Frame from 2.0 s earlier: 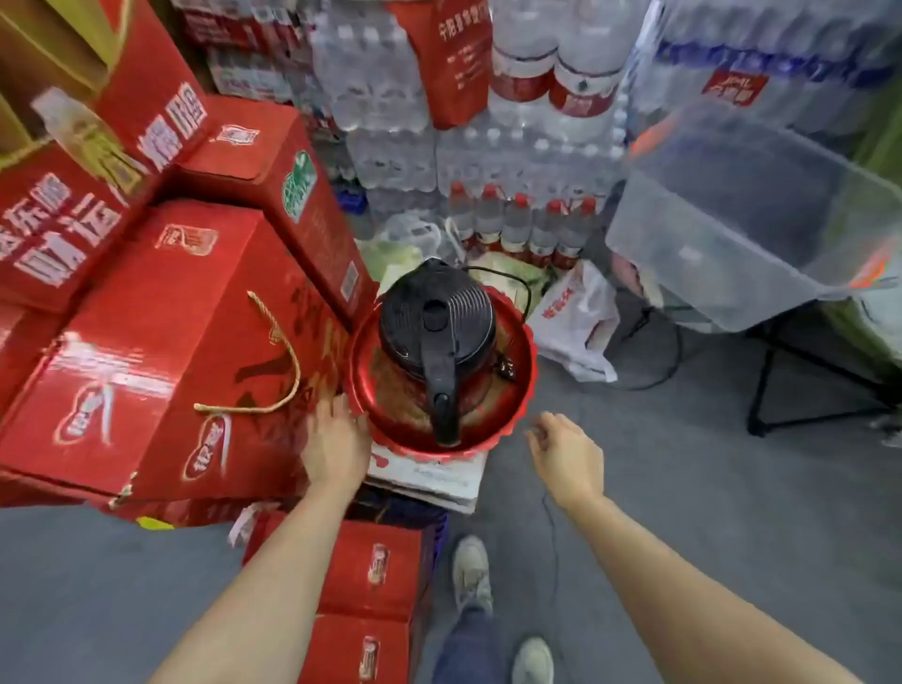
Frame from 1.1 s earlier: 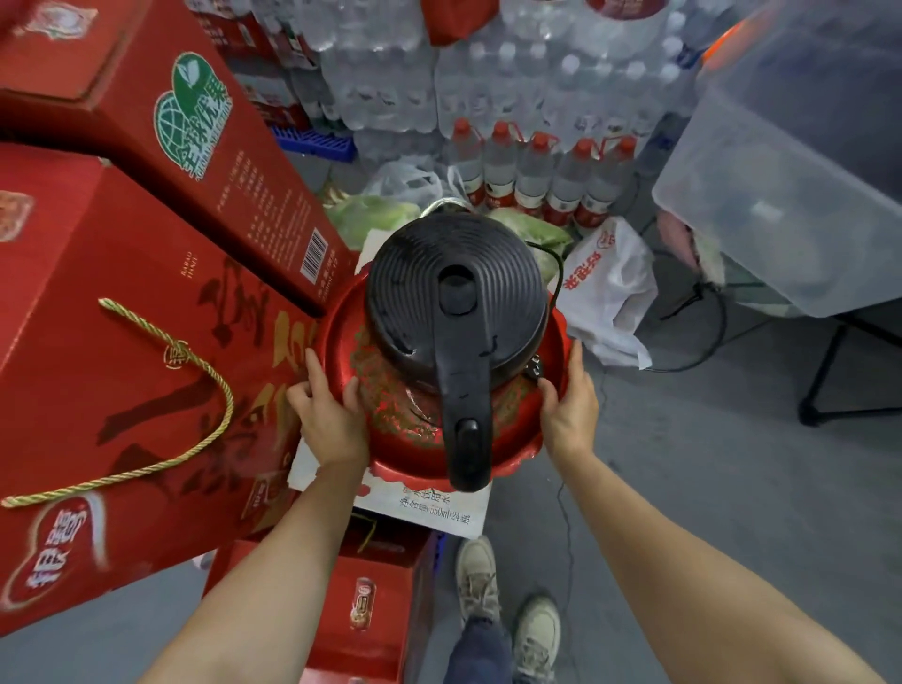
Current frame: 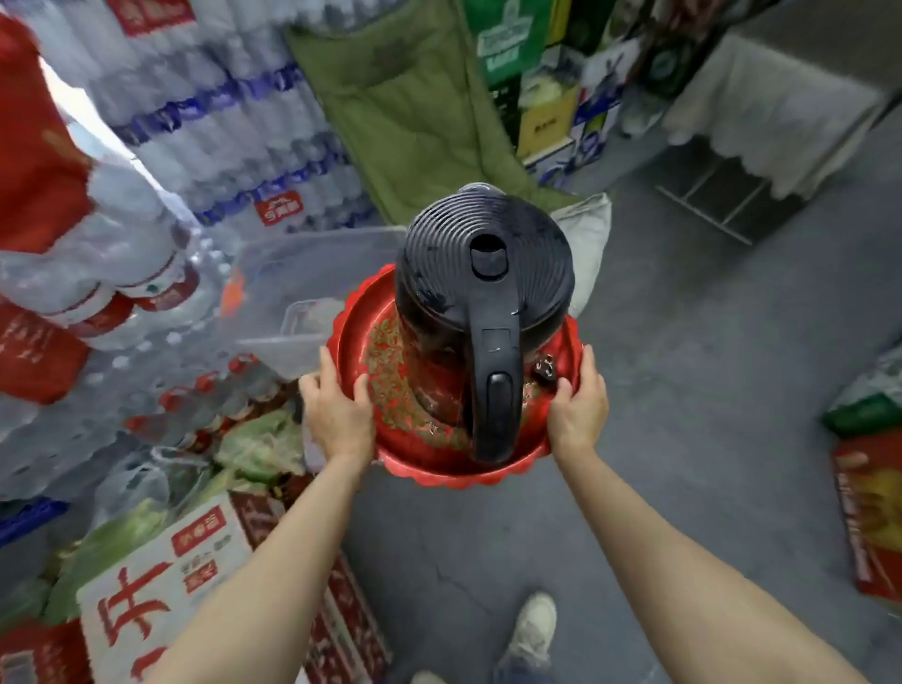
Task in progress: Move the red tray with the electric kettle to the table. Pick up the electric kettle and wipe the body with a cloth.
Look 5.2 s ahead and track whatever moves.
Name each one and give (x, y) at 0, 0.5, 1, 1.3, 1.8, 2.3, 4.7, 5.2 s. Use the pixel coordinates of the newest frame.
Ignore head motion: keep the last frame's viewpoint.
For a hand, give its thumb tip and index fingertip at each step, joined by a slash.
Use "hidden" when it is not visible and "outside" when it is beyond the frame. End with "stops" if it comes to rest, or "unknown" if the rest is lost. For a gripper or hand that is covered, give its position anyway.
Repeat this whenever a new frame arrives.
red scalloped tray: (454, 381) (694, 272) (837, 167) (898, 131) outside outside outside outside
red and black electric kettle: (476, 310) (742, 206) (889, 119) outside outside outside outside outside
black kettle base with cord: (543, 369) (795, 283) outside outside outside outside outside outside
left hand: (366, 378)/(325, 350) (599, 250)/(565, 221) (735, 159)/(711, 132) (792, 127)/(773, 103) (861, 62)/(846, 48) (887, 15)/(874, 5) outside outside
right hand: (567, 381)/(590, 344) (802, 312)/(833, 284) outside outside outside outside (895, 9)/outside (897, 8)/outside

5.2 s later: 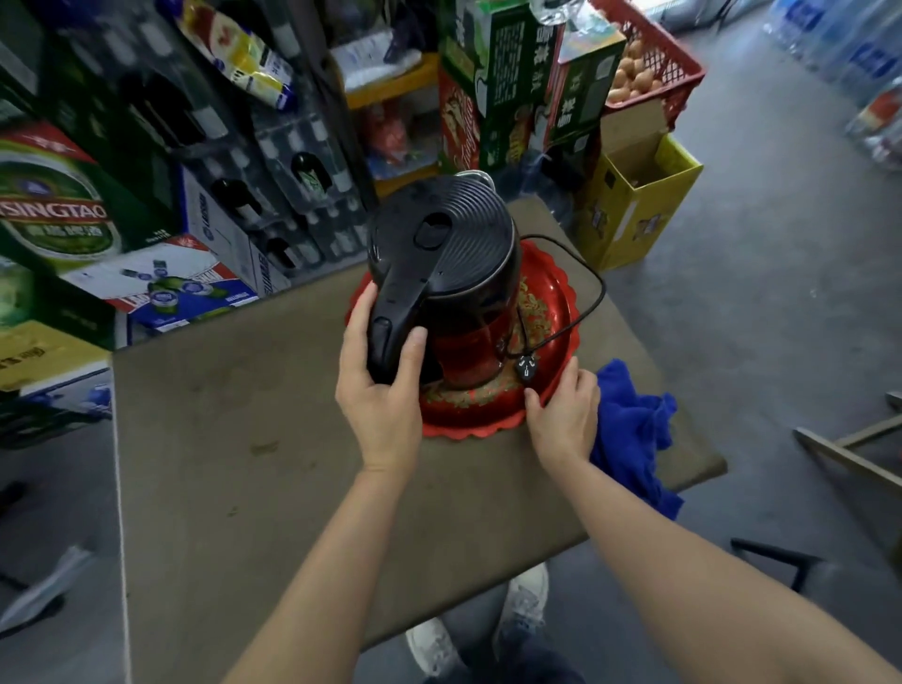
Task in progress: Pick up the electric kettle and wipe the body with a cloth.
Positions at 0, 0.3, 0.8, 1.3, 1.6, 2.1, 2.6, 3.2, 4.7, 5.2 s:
red and black electric kettle: (448, 282) (429, 283) (368, 308) (338, 272) (293, 233) (110, 163) outside hidden outside outside
blue cloth: (634, 434) (634, 434) (630, 419) (328, 218) (336, 312) (185, 270) hidden hidden hidden (256, 210)
left hand: (415, 327)/(369, 291) (357, 252)/(318, 224) (198, 235)/(175, 206) (98, 98)/(74, 69) outside unknown
right hand: (528, 386)/(577, 355) (528, 377)/(564, 340) (588, 463)/(612, 404) (250, 242)/(195, 78) (298, 368)/(261, 249) (36, 262)/outside unknown

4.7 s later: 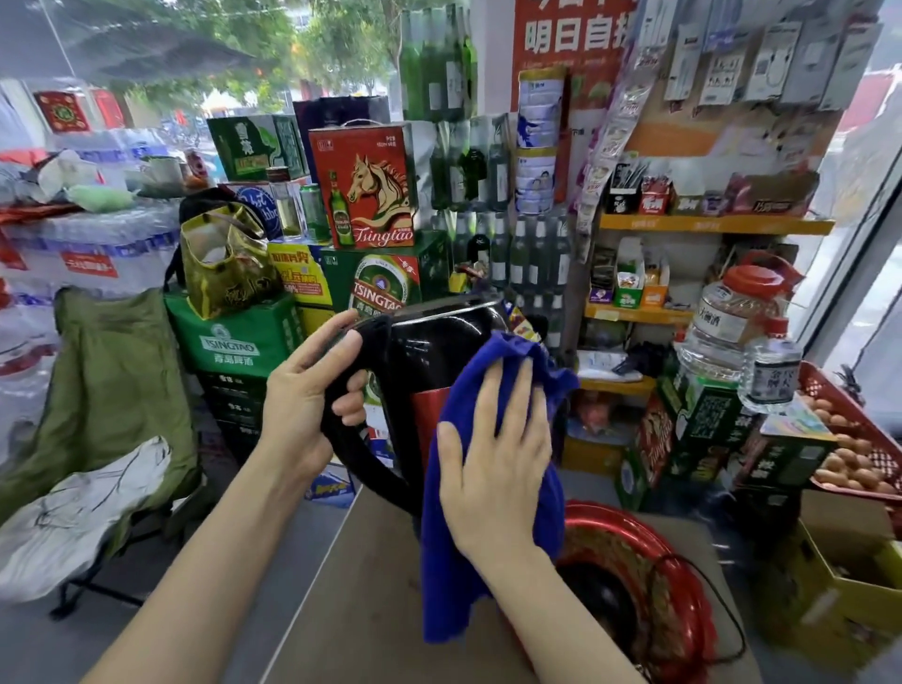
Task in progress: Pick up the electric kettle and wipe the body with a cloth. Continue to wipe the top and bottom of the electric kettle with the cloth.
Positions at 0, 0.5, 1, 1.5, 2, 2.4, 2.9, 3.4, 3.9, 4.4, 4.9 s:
red and black electric kettle: (451, 409) (436, 391) (421, 412) (367, 446) (400, 486) (408, 515) (417, 529) stops
blue cloth: (493, 472) (550, 481) (439, 557) (421, 468) (445, 619) outside outside outside (301, 638) (347, 677) (292, 647)
left hand: (355, 337)/(357, 308) (316, 329)/(309, 317) (344, 392)/(325, 374) (319, 418)/(298, 395) (372, 451)/(356, 436) (439, 540)/(416, 508) (463, 591)/(434, 542) (344, 669)/(397, 658) (274, 577)/(295, 581) (319, 683)/(293, 662) (233, 655)/(288, 637)
right hand: (451, 419)/(498, 366) (522, 379)/(493, 402) (495, 494)/(461, 492) (416, 400)/(423, 375) (489, 566)/(462, 574) (527, 628)/(490, 632) (530, 647)/(494, 645) (409, 609)/(381, 635) (350, 625)/(342, 610) (355, 679)/(376, 629) (341, 612)/(354, 626)

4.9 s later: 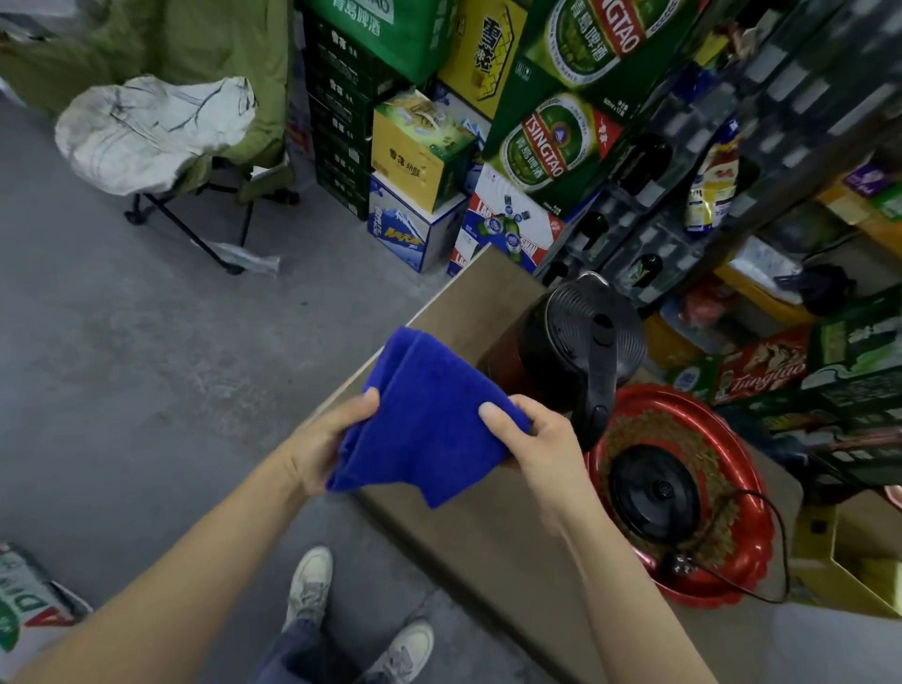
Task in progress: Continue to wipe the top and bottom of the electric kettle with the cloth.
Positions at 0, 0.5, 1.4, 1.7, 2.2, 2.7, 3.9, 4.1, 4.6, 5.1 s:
red and black electric kettle: (567, 353) (572, 363) (592, 360) (603, 351) (637, 296) (721, 200) (770, 180) (795, 73) (776, 79) (828, 0)
blue cloth: (427, 419) (568, 310) (592, 318) (628, 277) (670, 233) (682, 201) (639, 121) (671, 160) outside (612, 245)
left hand: (387, 412)/(424, 407) (572, 355)/(588, 294) (616, 374)/(624, 320) (668, 316)/(673, 246) (717, 298)/(753, 214) (730, 291)/(809, 171) (691, 177)/(703, 14) (712, 283)/(788, 164) outside (602, 180)/(661, 162)
right hand: (482, 408)/(484, 425) (547, 427)/(616, 381) (687, 306)/(702, 290) (744, 294)/(756, 273) (900, 223)/(878, 206) outside outside outside unknown

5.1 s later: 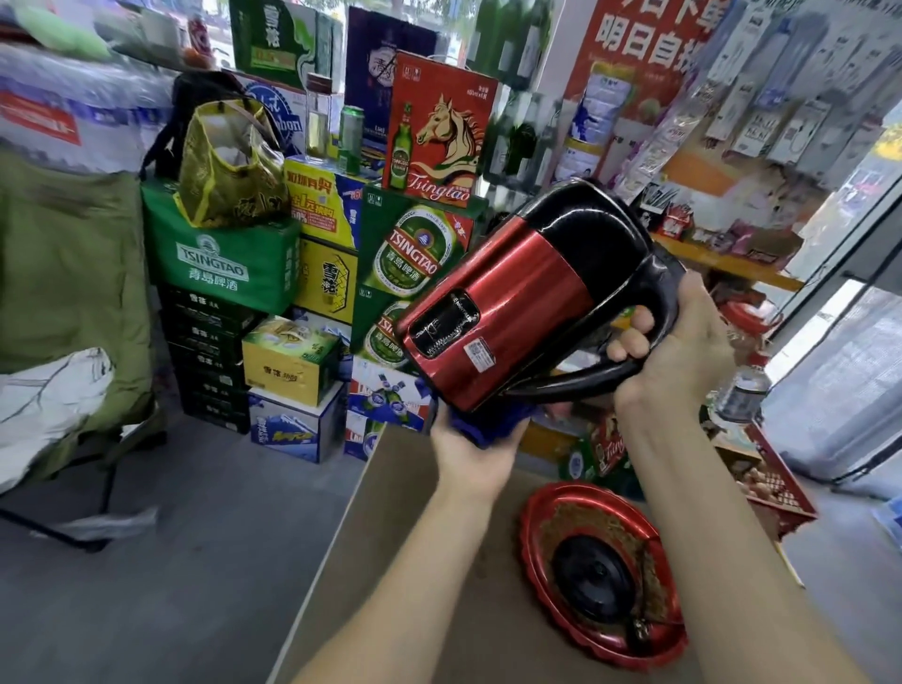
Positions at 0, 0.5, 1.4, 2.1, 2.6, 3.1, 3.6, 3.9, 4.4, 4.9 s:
red and black electric kettle: (521, 299) (552, 310) (522, 366) (530, 327) (532, 349) (503, 414) (502, 449) (484, 469) (477, 509) (475, 509)
blue cloth: (482, 419) (470, 356) (497, 230) (482, 444) (433, 380) (473, 333) (442, 534) (415, 541) (417, 614) (511, 646)
left hand: (462, 387)/(487, 367) (506, 376)/(480, 321) (497, 211)/(517, 228) (457, 420)/(483, 405) (473, 404)/(454, 360) (483, 338)/(478, 332) (438, 513)/(430, 484) (408, 521)/(403, 503) (417, 587)/(409, 564) (510, 664)/(512, 615)
right hand: (681, 275)/(664, 275) (674, 267)/(679, 259) (693, 287)/(668, 259) (669, 292)/(670, 276) (675, 332)/(668, 312) (614, 367)/(622, 343) (555, 423)/(570, 402) (510, 443)/(528, 428) (484, 556)/(509, 521) (527, 639)/(504, 609)

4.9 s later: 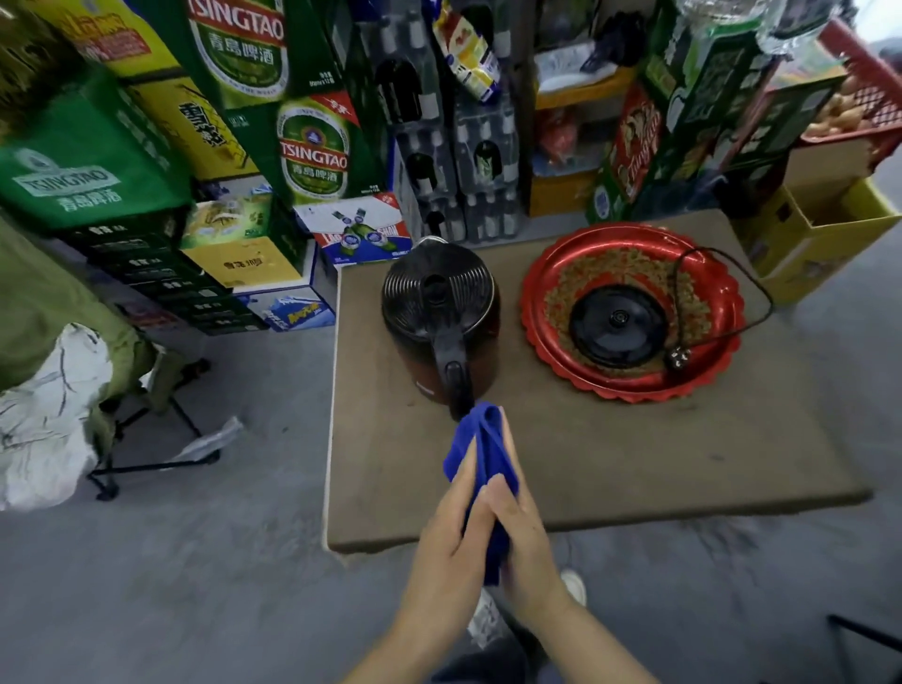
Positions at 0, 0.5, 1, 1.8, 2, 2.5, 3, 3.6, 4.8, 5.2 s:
red and black electric kettle: (441, 322) (441, 322) (437, 331) (422, 328) (423, 333) (413, 383) (431, 422) (437, 412) (481, 271) (467, 269)
blue cloth: (482, 472) (553, 449) (498, 370) (487, 340) (480, 369) (482, 373) (492, 358) (466, 345) (488, 310) (508, 345)
left hand: (487, 486)/(479, 439) (480, 289)/(415, 242) (493, 330)/(434, 254) (494, 320)/(439, 242) (490, 335)/(446, 249) (440, 416)/(409, 318) (447, 483)/(465, 393) (442, 474)/(478, 391) (539, 220)/(511, 213) (503, 212)/(478, 237)
right hand: (478, 476)/(476, 431) (587, 417)/(554, 409) (507, 350)/(523, 332) (499, 314)/(497, 289) (491, 348)/(496, 340) (483, 350)/(488, 333) (470, 335)/(462, 337) (441, 331)/(448, 344) (457, 340)/(438, 309) (495, 327)/(515, 298)

